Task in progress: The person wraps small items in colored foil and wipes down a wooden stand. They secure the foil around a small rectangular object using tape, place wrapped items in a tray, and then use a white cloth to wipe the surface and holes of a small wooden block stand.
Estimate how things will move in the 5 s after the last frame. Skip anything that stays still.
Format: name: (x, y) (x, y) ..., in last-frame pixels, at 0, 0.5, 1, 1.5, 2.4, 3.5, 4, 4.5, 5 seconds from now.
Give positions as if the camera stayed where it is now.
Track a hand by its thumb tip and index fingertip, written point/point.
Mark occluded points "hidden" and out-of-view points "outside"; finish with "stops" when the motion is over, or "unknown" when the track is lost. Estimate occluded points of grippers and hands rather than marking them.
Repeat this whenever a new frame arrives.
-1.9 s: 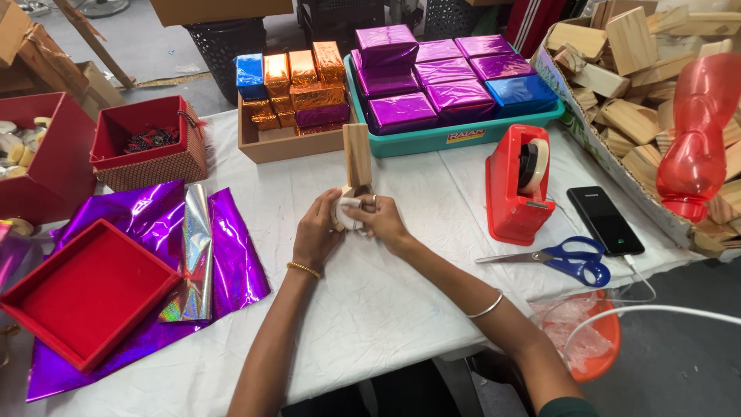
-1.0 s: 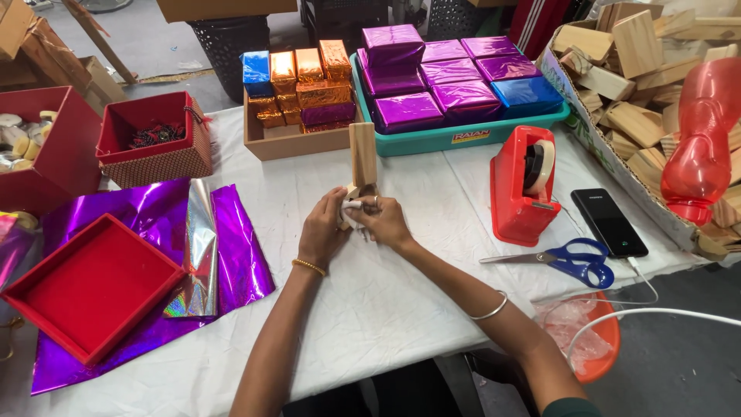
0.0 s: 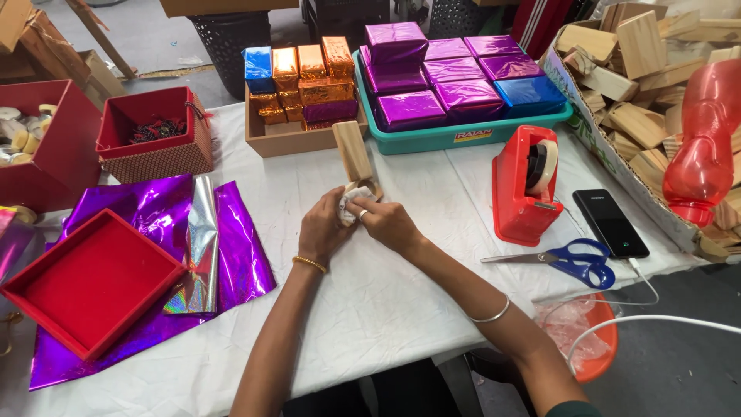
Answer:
small white cloth: (352, 203) (353, 209) (365, 191) (351, 201) (346, 204) (341, 214) (372, 197) (367, 184) (371, 194)
left hand: (356, 218)/(342, 187) (354, 219)/(345, 188) (358, 217)/(338, 176) (364, 217)/(325, 170) (360, 219)/(332, 168) (348, 218)/(333, 191) (353, 220)/(334, 192) (357, 221)/(341, 191) (357, 220)/(341, 191)
right hand: (361, 213)/(350, 205) (354, 215)/(353, 208) (366, 196)/(364, 177) (355, 208)/(347, 191) (354, 208)/(342, 192) (347, 224)/(339, 207) (375, 203)/(368, 192) (376, 196)/(363, 184) (369, 198)/(371, 186)

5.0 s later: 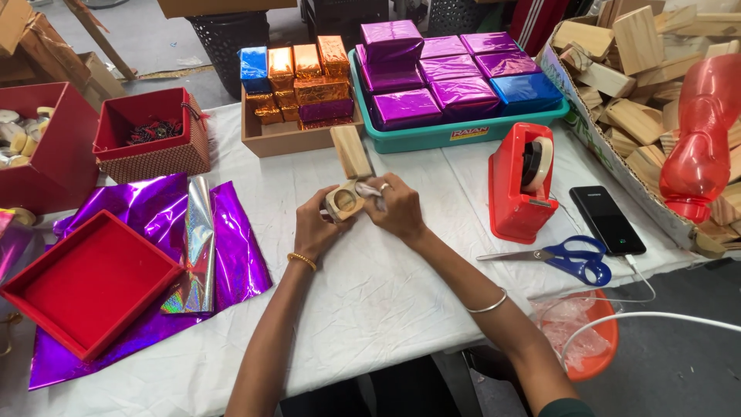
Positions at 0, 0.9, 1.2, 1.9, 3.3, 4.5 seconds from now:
wooden two-hole holder with swivel lid: (353, 182) (363, 190) (356, 200) (352, 197) (328, 204) (336, 205)
small white cloth: (369, 192) (387, 163) (368, 188) (362, 184) (339, 187) (353, 175)
left hand: (356, 218)/(340, 189) (355, 222)/(342, 188) (346, 215)/(338, 179) (344, 200)/(310, 179) (309, 189)/(324, 185) (314, 191)/(326, 190)
right hand: (368, 196)/(370, 184) (391, 175)/(390, 159) (360, 197)/(356, 176) (364, 187)/(361, 173) (370, 213)/(337, 196) (364, 200)/(352, 181)

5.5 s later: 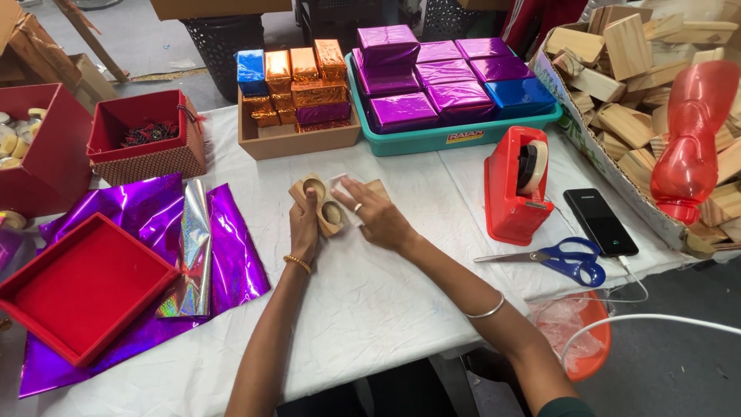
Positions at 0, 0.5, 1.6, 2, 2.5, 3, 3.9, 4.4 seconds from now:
small white cloth: (339, 185) (333, 188) (366, 181) (338, 189) (342, 184) (352, 183) (366, 174) (361, 179)
left hand: (309, 190)/(322, 196) (294, 186)/(311, 194) (298, 184)/(314, 194) (297, 184)/(312, 192) (300, 186)/(312, 194) (307, 185)/(315, 195) (339, 203)/(322, 186) (339, 212)/(332, 185)
right hand: (364, 211)/(333, 189) (364, 217)/(333, 205) (356, 198)/(375, 168) (345, 209)/(340, 178) (347, 206)/(330, 186) (356, 197)/(348, 172) (365, 192)/(360, 172) (366, 191)/(356, 179)

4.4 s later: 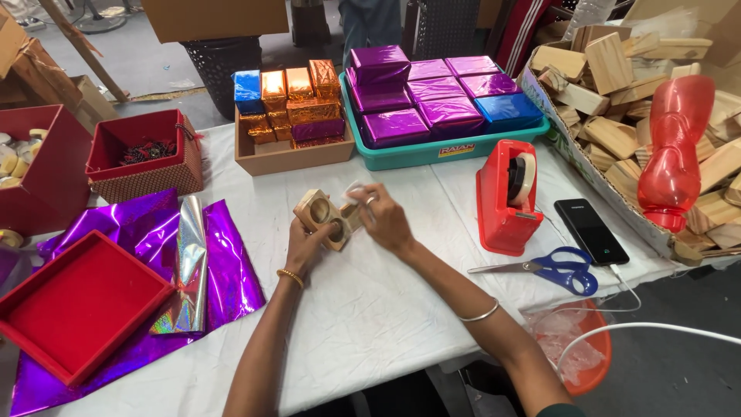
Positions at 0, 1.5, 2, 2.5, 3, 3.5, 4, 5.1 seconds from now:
small white cloth: (355, 193) (355, 192) (355, 189) (353, 191) (352, 192) (358, 191) (357, 194) (379, 169)
left hand: (334, 226)/(327, 200) (401, 402)/(384, 387) (398, 407)/(393, 392) (386, 408)/(406, 378) (355, 202)/(329, 165) (341, 231)/(299, 194) (340, 230)/(290, 191) (338, 240)/(314, 188)
right hand: (360, 205)/(350, 193) (366, 198)/(356, 188) (364, 197)/(355, 187) (360, 202)/(351, 192) (357, 200)/(350, 192) (360, 194)/(353, 187) (356, 199)/(350, 188) (393, 171)/(388, 163)

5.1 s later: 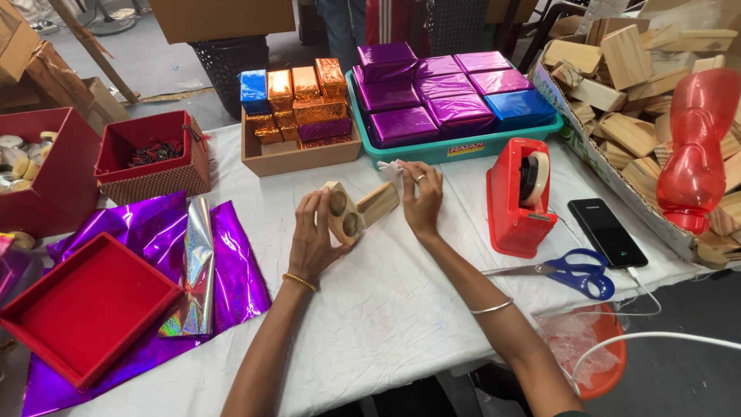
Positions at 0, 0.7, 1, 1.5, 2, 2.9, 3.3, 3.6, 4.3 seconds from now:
wooden two-hole holder with swivel lid: (354, 213) (353, 212) (353, 211) (358, 226) (346, 218) (349, 225) (351, 223) (340, 220) (336, 219)
small white cloth: (391, 169) (381, 179) (389, 175) (402, 169) (387, 181) (357, 204) (377, 183) (343, 197) (370, 181)
left hand: (350, 242)/(326, 190) (361, 242)/(315, 187) (363, 245)/(309, 183) (351, 234)/(332, 208) (336, 220)/(328, 213) (344, 224)/(334, 205) (342, 221)/(334, 204) (326, 209)/(326, 213) (310, 209)/(317, 207)
right hand: (405, 172)/(400, 163) (387, 180)/(381, 173) (393, 177)/(389, 172) (413, 168)/(411, 164) (351, 218)/(335, 195) (355, 207)/(346, 197) (383, 186)/(379, 173) (353, 207)/(340, 192) (379, 187)/(374, 173)

